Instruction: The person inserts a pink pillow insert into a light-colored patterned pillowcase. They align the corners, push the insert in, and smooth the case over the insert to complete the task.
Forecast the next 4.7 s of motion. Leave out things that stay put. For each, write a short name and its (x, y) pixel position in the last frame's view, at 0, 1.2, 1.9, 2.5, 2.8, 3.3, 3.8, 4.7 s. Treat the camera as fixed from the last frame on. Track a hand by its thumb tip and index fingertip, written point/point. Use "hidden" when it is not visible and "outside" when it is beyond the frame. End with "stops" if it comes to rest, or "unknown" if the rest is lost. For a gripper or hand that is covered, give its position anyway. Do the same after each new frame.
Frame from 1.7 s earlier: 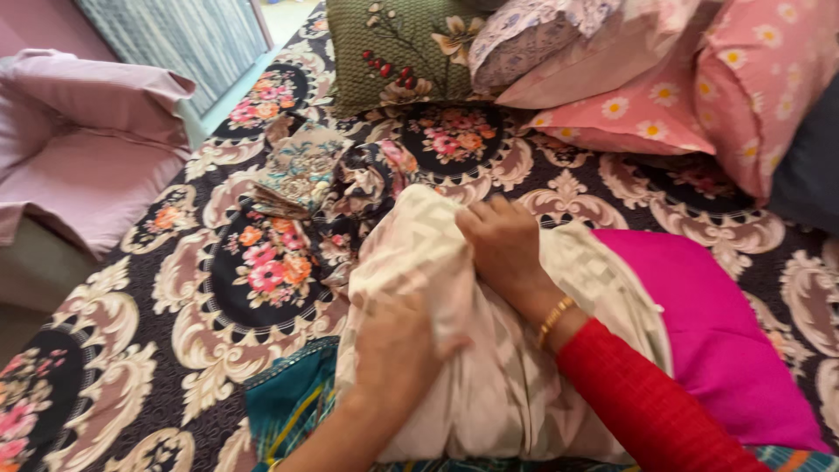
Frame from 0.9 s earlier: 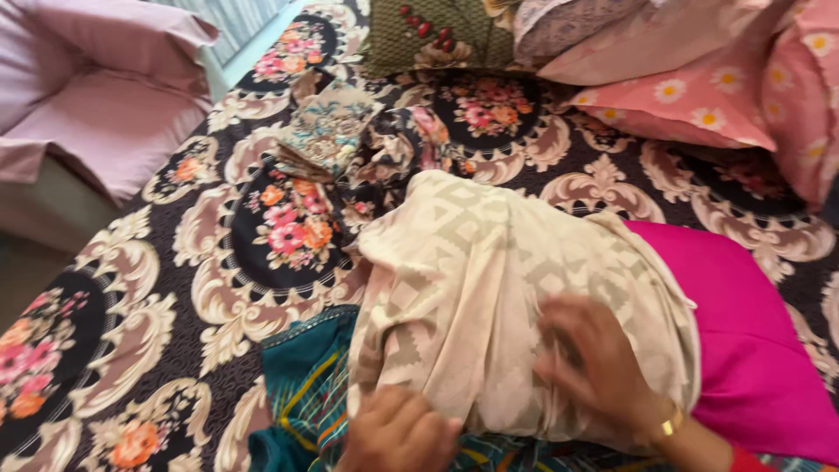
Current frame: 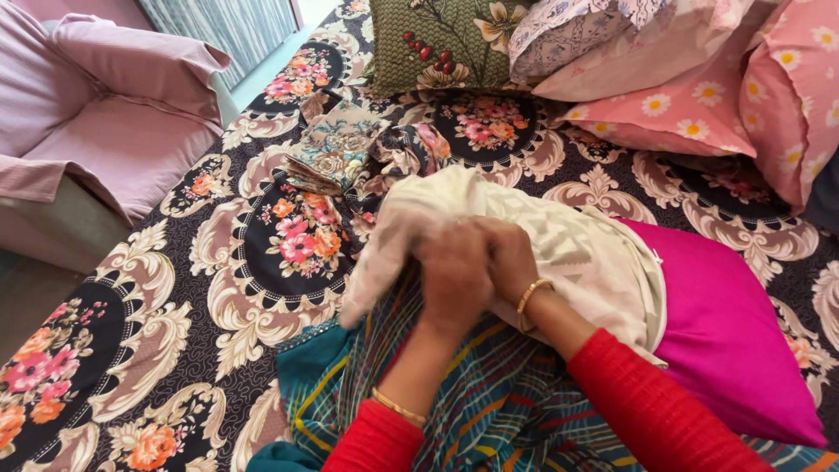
cream patterned pillowcase: (537, 249) (511, 230) (503, 240) (506, 236) (476, 252) (473, 226) (493, 246) (488, 300)
pink pillow insert: (721, 328) (688, 290) (686, 282) (686, 282) (682, 269) (689, 277) (688, 272) (700, 304)
left hand: (482, 251)/(482, 235) (413, 247)/(411, 245) (378, 264)/(365, 273) (399, 265)/(394, 255) (371, 252)/(338, 236) (367, 222)/(375, 222) (373, 232)/(373, 230) (437, 236)/(439, 225)
right hand: (461, 235)/(475, 237) (414, 226)/(418, 220) (415, 293)/(399, 276) (425, 256)/(408, 247) (499, 261)/(481, 228) (471, 264)/(463, 257) (562, 263)/(556, 257) (495, 200)/(510, 204)

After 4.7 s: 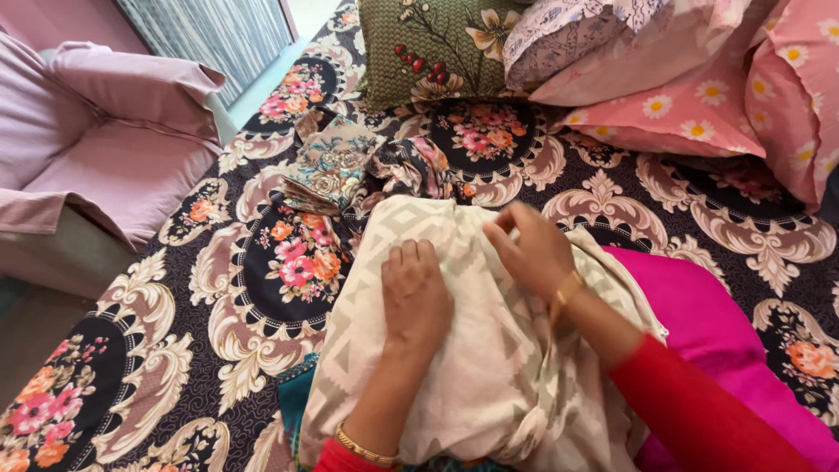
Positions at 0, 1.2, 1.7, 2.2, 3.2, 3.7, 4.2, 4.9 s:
cream patterned pillowcase: (485, 334) (496, 312) (509, 299) (515, 122) (469, 251) (458, 273) (515, 282) (490, 249)
pink pillow insert: (708, 334) (706, 308) (693, 282) (815, 99) (686, 338) (677, 334) (710, 334) (681, 330)
left hand: (427, 269)/(429, 257) (471, 203)/(467, 197) (541, 193)/(544, 188) (538, 186)/(539, 158) (482, 351)/(480, 338) (385, 302)/(374, 278) (418, 303)/(409, 283) (417, 299)/(397, 287)
right hand: (485, 228)/(502, 229) (557, 238)/(564, 242) (538, 233)/(528, 230) (585, 170)/(645, 185) (456, 283)/(481, 288) (462, 284)/(479, 293) (552, 315)/(563, 313) (433, 298)/(427, 271)

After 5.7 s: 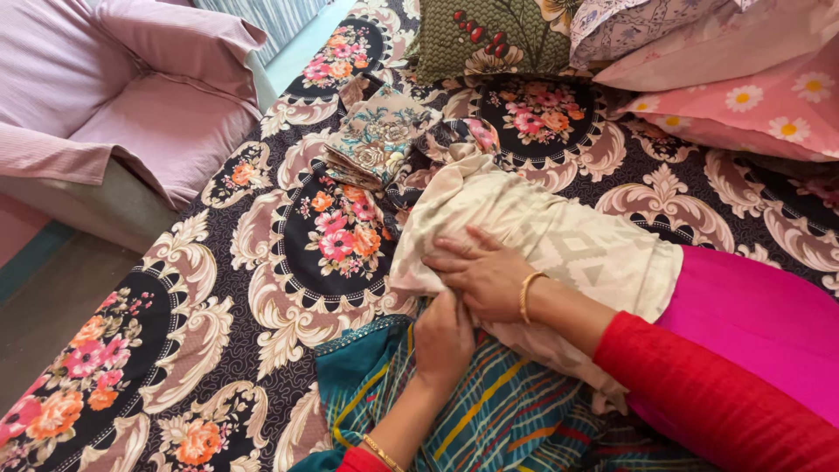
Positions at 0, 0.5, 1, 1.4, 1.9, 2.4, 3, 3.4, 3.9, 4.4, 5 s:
cream patterned pillowcase: (537, 249) (533, 251) (566, 265) (568, 231) (538, 248) (521, 265) (562, 283) (546, 270) (557, 248) (560, 261) (563, 264)
pink pillow insert: (747, 321) (801, 327) (816, 329) (803, 351) (757, 328) (792, 346) (796, 356) (799, 359) (785, 357) (779, 355) (784, 371)
left hand: (463, 302)/(458, 304) (543, 322)/(537, 319) (520, 293)/(498, 266) (490, 272)/(488, 261) (457, 323)/(450, 322) (446, 232)/(437, 214) (457, 311)/(439, 299) (461, 305)/(446, 291) (461, 287)/(451, 294) (468, 291)/(440, 276) (470, 340)/(469, 330)
right hand: (463, 293)/(438, 275) (542, 262)/(533, 252) (611, 288)/(596, 271) (542, 282)/(533, 265) (466, 293)/(451, 282) (540, 270)/(531, 255) (598, 336)/(610, 330) (567, 305)/(581, 301) (476, 286)/(480, 276) (470, 279)/(471, 271) (494, 319)/(501, 297)

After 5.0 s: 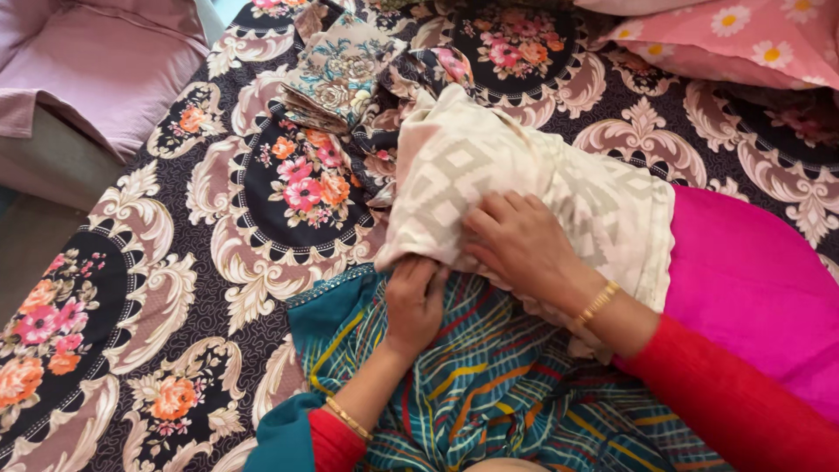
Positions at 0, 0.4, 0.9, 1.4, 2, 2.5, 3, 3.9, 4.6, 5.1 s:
cream patterned pillowcase: (537, 190) (535, 205) (538, 195) (538, 209) (539, 206) (540, 208) (540, 212) (541, 218) (539, 214) (510, 217)
pink pillow insert: (747, 282) (749, 284) (760, 285) (772, 300) (772, 298) (779, 296) (781, 297) (791, 296) (800, 325) (769, 292)
left hand: (443, 273)/(442, 263) (434, 254)/(430, 248) (443, 219)/(423, 201) (413, 200)/(388, 200) (370, 220)/(384, 205) (387, 224)/(387, 217) (402, 238)/(399, 215) (475, 269)/(457, 255) (642, 346)/(638, 324) (562, 321)/(559, 308)
right hand: (467, 250)/(474, 227) (436, 223)/(438, 212) (509, 255)/(513, 243) (543, 305)/(525, 298) (561, 313)/(538, 297) (557, 298)/(548, 278) (568, 327)/(584, 295) (645, 328)/(653, 322) (604, 329)/(601, 328) (529, 381)/(526, 379)

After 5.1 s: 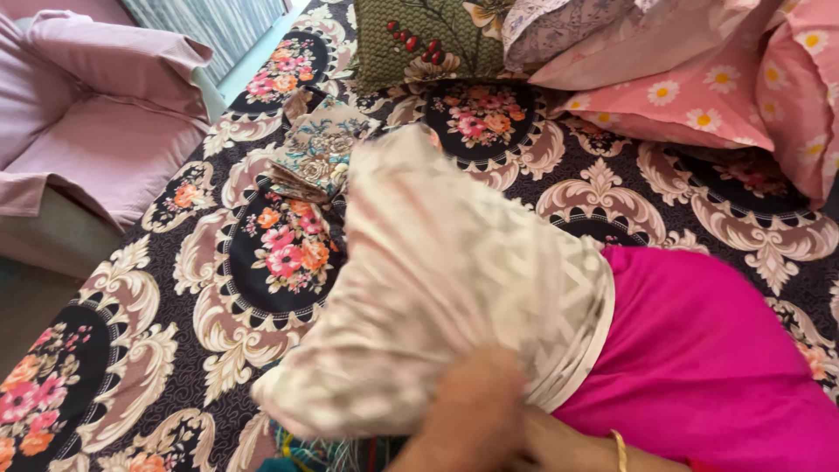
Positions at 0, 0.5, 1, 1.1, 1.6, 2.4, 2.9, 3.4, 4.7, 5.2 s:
cream patterned pillowcase: (459, 288) (468, 321) (454, 333) (456, 330) (431, 330) (458, 317) (455, 314) (451, 284) (459, 267) (462, 306)
pink pillow insert: (695, 354) (717, 360) (708, 359) (711, 358) (689, 364) (679, 337) (668, 333) (658, 339) (646, 362) (665, 378)
left hand: (513, 390)/(510, 377) (524, 431)/(513, 421) (353, 258)/(353, 260) (363, 265)/(372, 267) (336, 327)/(348, 293) (345, 262)/(344, 254) (376, 333)/(386, 318) (390, 298)/(387, 275) (434, 357)/(419, 360) (357, 311)/(365, 290)
right hand: (484, 456)/(483, 454) (506, 188)/(501, 174) (506, 199)/(494, 206) (512, 195)/(500, 207) (493, 222)/(496, 207) (531, 268)/(544, 277) (514, 254)/(526, 264) (455, 285)/(453, 268) (410, 294)/(405, 284) (481, 330)/(494, 318)

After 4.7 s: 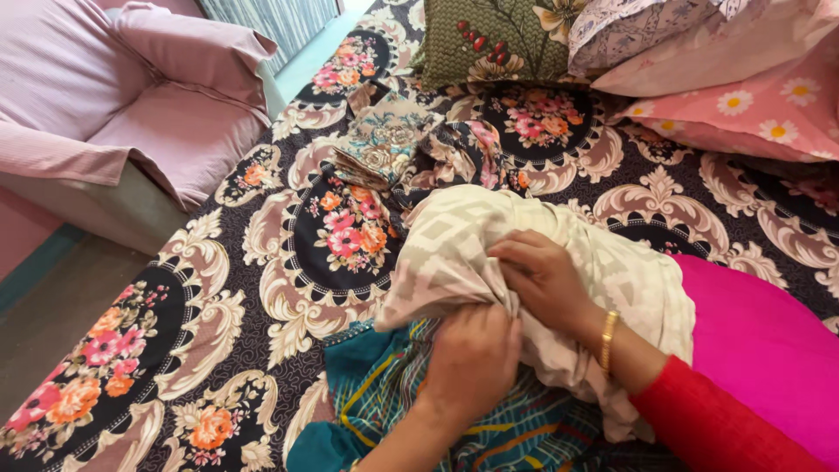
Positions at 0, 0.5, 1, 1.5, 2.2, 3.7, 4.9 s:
cream patterned pillowcase: (551, 243) (557, 278) (562, 278) (547, 274) (561, 280) (621, 362) (606, 330)
pink pillow insert: (760, 347) (790, 362) (812, 354) (818, 394) (813, 401) outside outside
left hand: (517, 328)/(502, 329) (454, 272)/(466, 251) (419, 251)/(418, 237) (504, 324)/(499, 301) (521, 306)/(508, 311) (420, 332)/(436, 316) (639, 420)/(631, 412)
right hand: (497, 265)/(492, 255) (570, 305)/(584, 295) (661, 373)/(663, 359) (627, 392)/(641, 366) (658, 380)/(632, 371) outside (626, 297)/(630, 315)

